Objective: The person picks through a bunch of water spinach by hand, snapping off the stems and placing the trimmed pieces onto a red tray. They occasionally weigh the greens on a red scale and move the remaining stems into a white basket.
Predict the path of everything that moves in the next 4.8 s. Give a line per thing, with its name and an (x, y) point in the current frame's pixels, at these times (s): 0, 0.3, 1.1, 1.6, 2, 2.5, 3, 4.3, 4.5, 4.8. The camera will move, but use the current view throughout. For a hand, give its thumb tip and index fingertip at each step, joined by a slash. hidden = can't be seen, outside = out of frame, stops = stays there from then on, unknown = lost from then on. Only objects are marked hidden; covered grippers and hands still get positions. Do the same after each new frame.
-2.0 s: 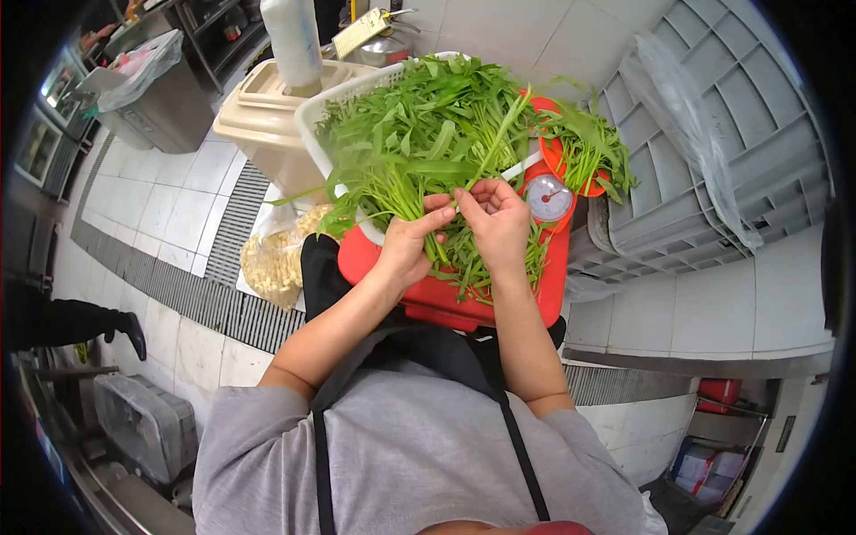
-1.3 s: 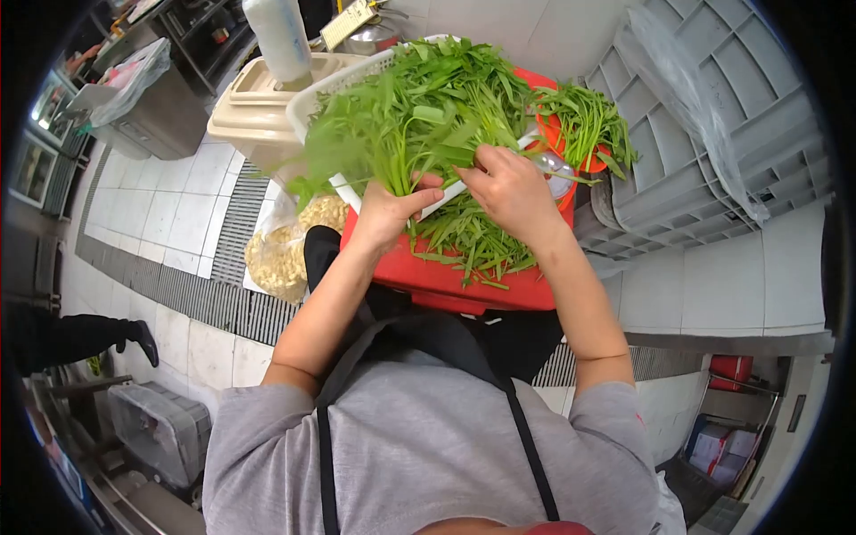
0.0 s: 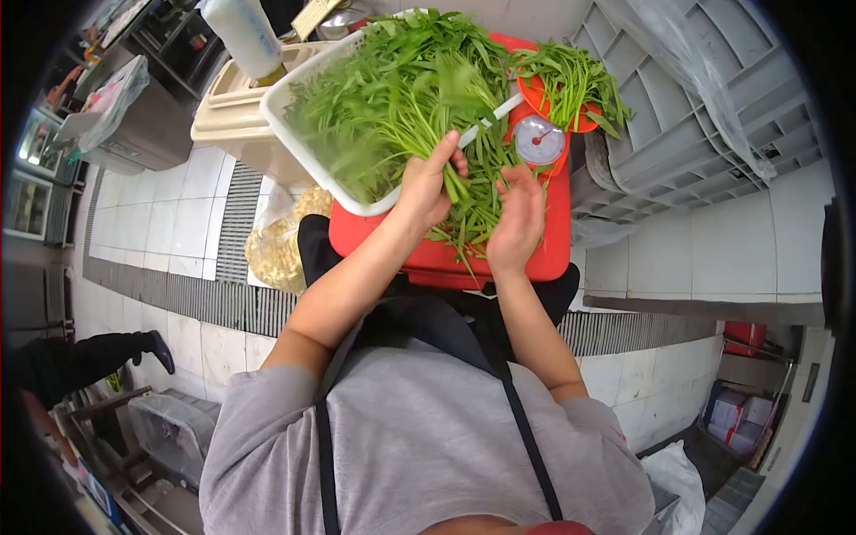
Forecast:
large bunch of water spinach: (415, 124) (413, 131) (423, 145) (389, 160) (377, 153) outside (571, 63) (573, 82) stops
left hand: (449, 134)/(455, 150) (472, 158)/(461, 136) (440, 144)/(456, 149) (391, 125)/(396, 133) (357, 122)/(362, 100) (296, 111)/(306, 94) (361, 91)/(368, 76) (523, 93)/(513, 90) (440, 154)/(433, 157) (371, 187)/(365, 160)
right hand: (499, 194)/(511, 170) (477, 168)/(461, 154) (453, 225)/(449, 232) (448, 232)/(458, 219) (428, 228)/(427, 214) (573, 40)/(578, 39) (545, 80)/(564, 88) (614, 122)/(606, 140) (584, 172)/(577, 166) (455, 127)/(456, 126)

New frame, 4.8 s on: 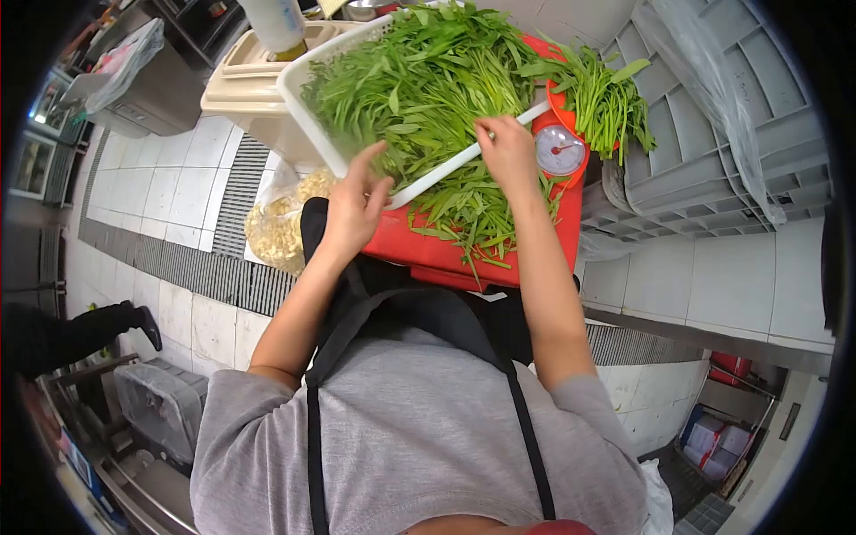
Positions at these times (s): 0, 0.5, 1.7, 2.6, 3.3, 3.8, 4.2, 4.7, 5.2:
small bunch of water spinach: hidden hidden hidden hidden (435, 102) (452, 130) (470, 114) (429, 124) (356, 114)
left hand: (389, 182)/(385, 153) (452, 143)/(456, 142) (437, 156)/(437, 146) (385, 136)/(382, 119) (436, 124)/(444, 127) (478, 167)/(481, 172) (509, 164)/(509, 168) (450, 142)/(451, 145) (384, 120)/(393, 118)
right hand: (481, 129)/(482, 128) (463, 151)/(468, 135) (491, 170)/(490, 163) (455, 130)/(454, 125) (470, 147)/(478, 136) (522, 173)/(526, 167) (527, 173)/(522, 163) (519, 177)/(527, 168) (521, 190)/(524, 185)

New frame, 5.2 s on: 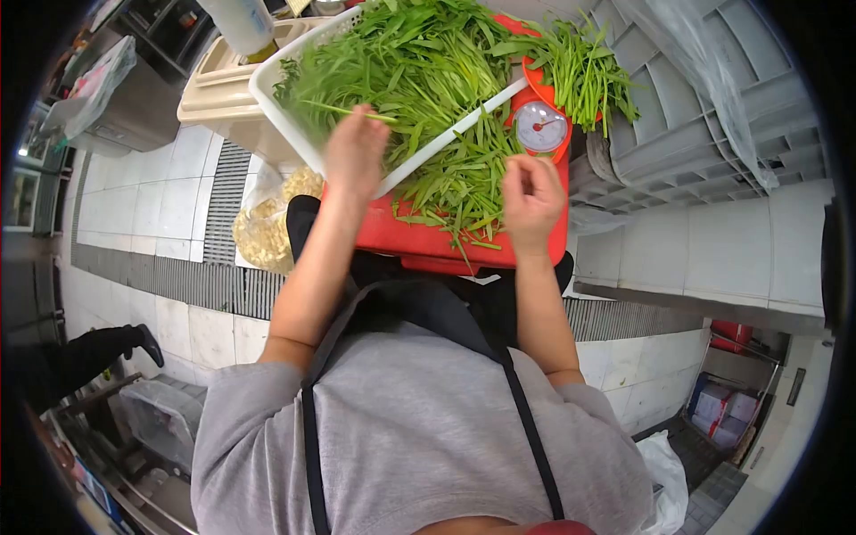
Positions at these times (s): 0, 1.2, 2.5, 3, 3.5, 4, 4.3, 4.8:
small bunch of water spinach: (328, 107) (383, 119) (284, 117) (253, 155) (264, 151) (369, 127) (388, 120) (368, 112)
left hand: (356, 110)/(366, 107) (435, 126)/(441, 127) (295, 115)/(304, 112) (280, 135)/(288, 163) (297, 136)/(307, 147) (425, 131)/(427, 137) (439, 138)/(445, 141) (413, 121)/(416, 120)
right hand: (502, 167)/(505, 163) (471, 179)/(477, 177) (476, 150)/(477, 146) (421, 76)/(428, 71) (433, 74)/(440, 75) (447, 174)/(456, 161) (461, 156)/(453, 160) (508, 170)/(514, 158)

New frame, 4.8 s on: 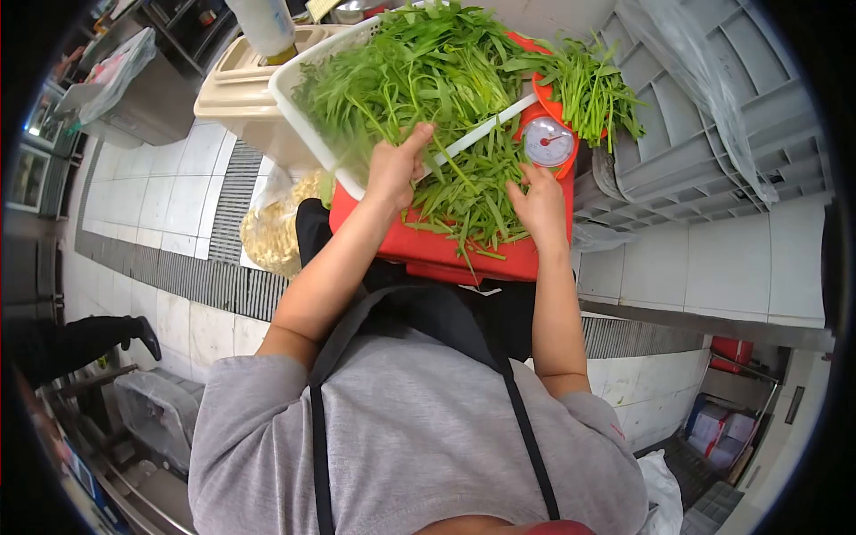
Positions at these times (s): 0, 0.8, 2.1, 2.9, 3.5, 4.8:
small bunch of water spinach: (385, 118) (308, 129) (376, 121) (381, 119) (384, 126) (389, 128)
left hand: (428, 128)/(430, 128) (340, 117)/(344, 117) (431, 114)/(432, 117) (437, 109)/(431, 112) (438, 129)/(440, 129) (430, 140)/(444, 137)
right hand: (516, 181)/(521, 169) (497, 164)/(500, 156) (450, 144)/(453, 138) (492, 160)/(493, 156) (487, 147)/(492, 129) (455, 127)/(452, 120)

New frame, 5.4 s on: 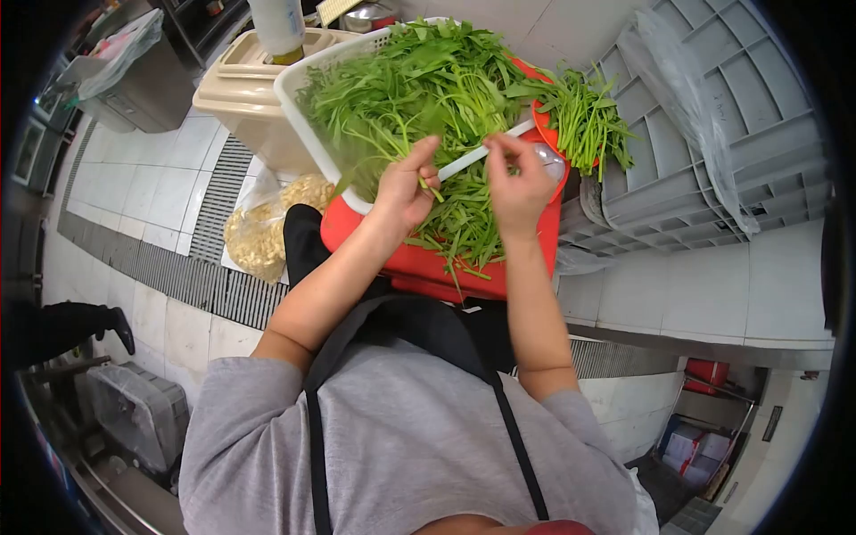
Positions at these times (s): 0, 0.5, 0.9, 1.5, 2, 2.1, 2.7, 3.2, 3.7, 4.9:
small bunch of water spinach: (391, 143) (397, 140) (396, 142) (399, 135) (405, 140) (409, 138) (425, 141) (458, 143) (452, 150) (464, 159)
left hand: (428, 138)/(432, 138) (451, 143)/(451, 145) (453, 152)/(451, 154) (442, 136)/(444, 136) (455, 146)/(453, 148) (454, 145)/(456, 146) (465, 155)/(465, 132) (456, 161)/(452, 155) (451, 160)/(449, 165) (397, 122)/(362, 80)
right hand: (495, 145)/(501, 133) (491, 173)/(499, 158) (471, 167)/(470, 154) (502, 188)/(505, 180) (447, 193)/(435, 186) (454, 191)/(438, 184) (451, 194)/(440, 186) (471, 188)/(456, 191) (470, 187)/(457, 188) (492, 198)/(486, 203)

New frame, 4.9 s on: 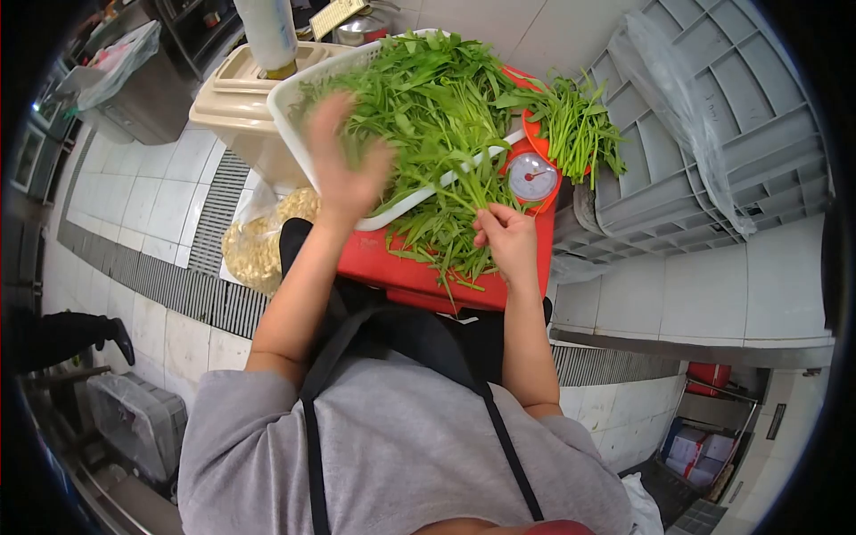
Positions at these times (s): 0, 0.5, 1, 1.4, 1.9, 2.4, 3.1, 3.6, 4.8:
small bunch of water spinach: (455, 171) (421, 203) (633, 64) (580, 121) stops
single water spinach stalk: hidden hidden hidden hidden (454, 111) (440, 131) (482, 165) (583, 127) (567, 126)
left hand: (382, 138)/(346, 98) (451, 221)/(454, 204) (384, 184)/(376, 180) (379, 199)/(371, 196) (384, 181)/(380, 182) (398, 187)/(394, 176) (445, 186)/(455, 180) (423, 193)/(434, 192) (409, 157)/(411, 159)
right hand: (481, 210)/(475, 215) (496, 232)/(492, 222) (645, 121)/(648, 115) (569, 134)/(574, 150) (464, 136)/(467, 135) (466, 168)/(476, 176) (501, 193)/(502, 194) (581, 155)/(582, 162) (445, 174)/(450, 171)

